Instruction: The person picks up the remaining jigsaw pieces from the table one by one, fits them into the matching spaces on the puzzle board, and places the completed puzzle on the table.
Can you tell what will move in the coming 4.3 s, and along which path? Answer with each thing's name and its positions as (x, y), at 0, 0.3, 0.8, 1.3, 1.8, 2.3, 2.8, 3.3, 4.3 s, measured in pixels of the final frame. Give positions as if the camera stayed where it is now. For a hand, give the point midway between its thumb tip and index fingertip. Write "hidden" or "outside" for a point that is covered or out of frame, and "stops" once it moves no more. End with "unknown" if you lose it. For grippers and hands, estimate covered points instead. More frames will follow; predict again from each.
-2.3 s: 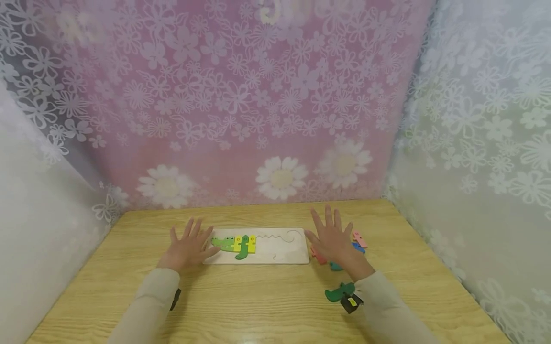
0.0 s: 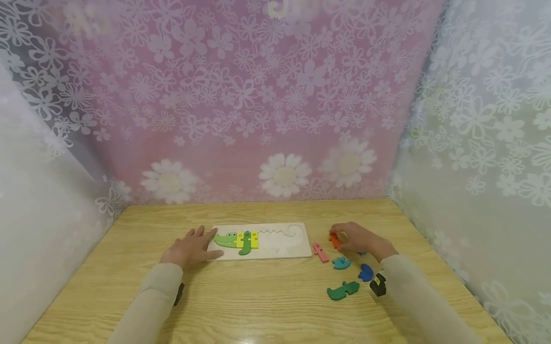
orange puzzle piece: (334, 240) (334, 240) (323, 235) (310, 235) (293, 237) (283, 237) (275, 238) (268, 238) (262, 241)
right hand: (337, 240) (335, 240) (324, 236) (312, 235) (296, 237) (286, 237) (278, 238) (271, 239) (265, 241)

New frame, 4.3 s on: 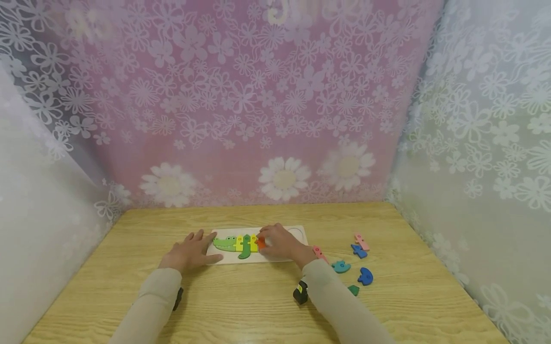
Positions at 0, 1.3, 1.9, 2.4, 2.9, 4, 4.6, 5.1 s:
right hand: (265, 244) (264, 245) (286, 239) (304, 236) (324, 234) (361, 237) stops

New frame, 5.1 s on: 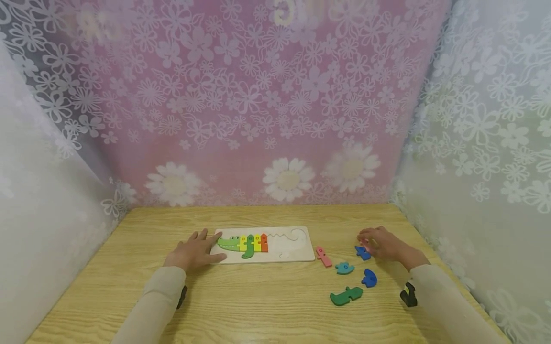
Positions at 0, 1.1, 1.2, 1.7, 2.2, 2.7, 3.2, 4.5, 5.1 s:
light pink puzzle piece: (365, 243) (345, 236) (341, 235) (329, 235) (317, 235) (305, 236) (295, 238) (280, 241) (275, 241)
right hand: (366, 242) (345, 233) (342, 233) (330, 233) (318, 231) (307, 233) (298, 235) (283, 240) (278, 240)

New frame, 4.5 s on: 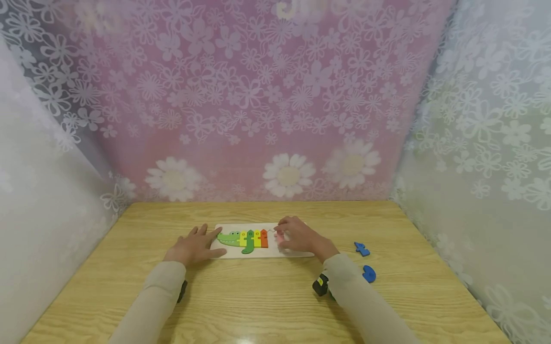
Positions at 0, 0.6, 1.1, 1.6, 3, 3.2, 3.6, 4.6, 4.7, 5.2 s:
right hand: (283, 236) (278, 236) (274, 236) (272, 236) (273, 238) (273, 238) (272, 238) (296, 238) (300, 238) (314, 244)

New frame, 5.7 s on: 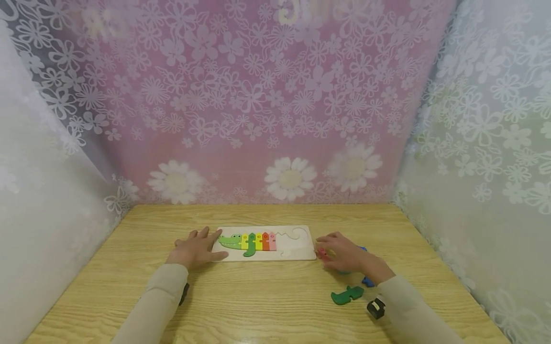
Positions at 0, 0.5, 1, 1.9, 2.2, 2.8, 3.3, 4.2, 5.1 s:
coral pink puzzle piece: (323, 253) (325, 257) (324, 257) (310, 250) (304, 247) (295, 245) (290, 245) (280, 243) (279, 242)
right hand: (323, 255) (326, 258) (326, 257) (313, 247) (307, 246) (299, 243) (293, 242) (282, 242) (281, 241)

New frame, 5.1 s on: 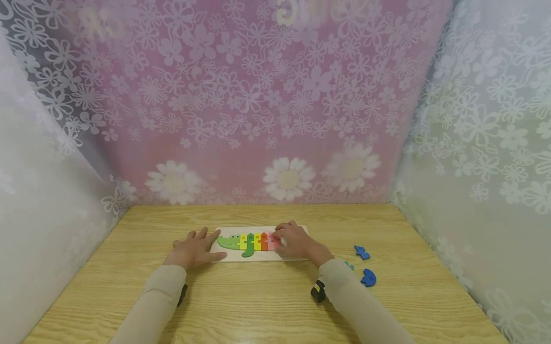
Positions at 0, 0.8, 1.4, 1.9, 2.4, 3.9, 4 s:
right hand: (279, 241) (280, 242) (279, 243) (278, 243) (280, 241) (335, 238) (338, 238)

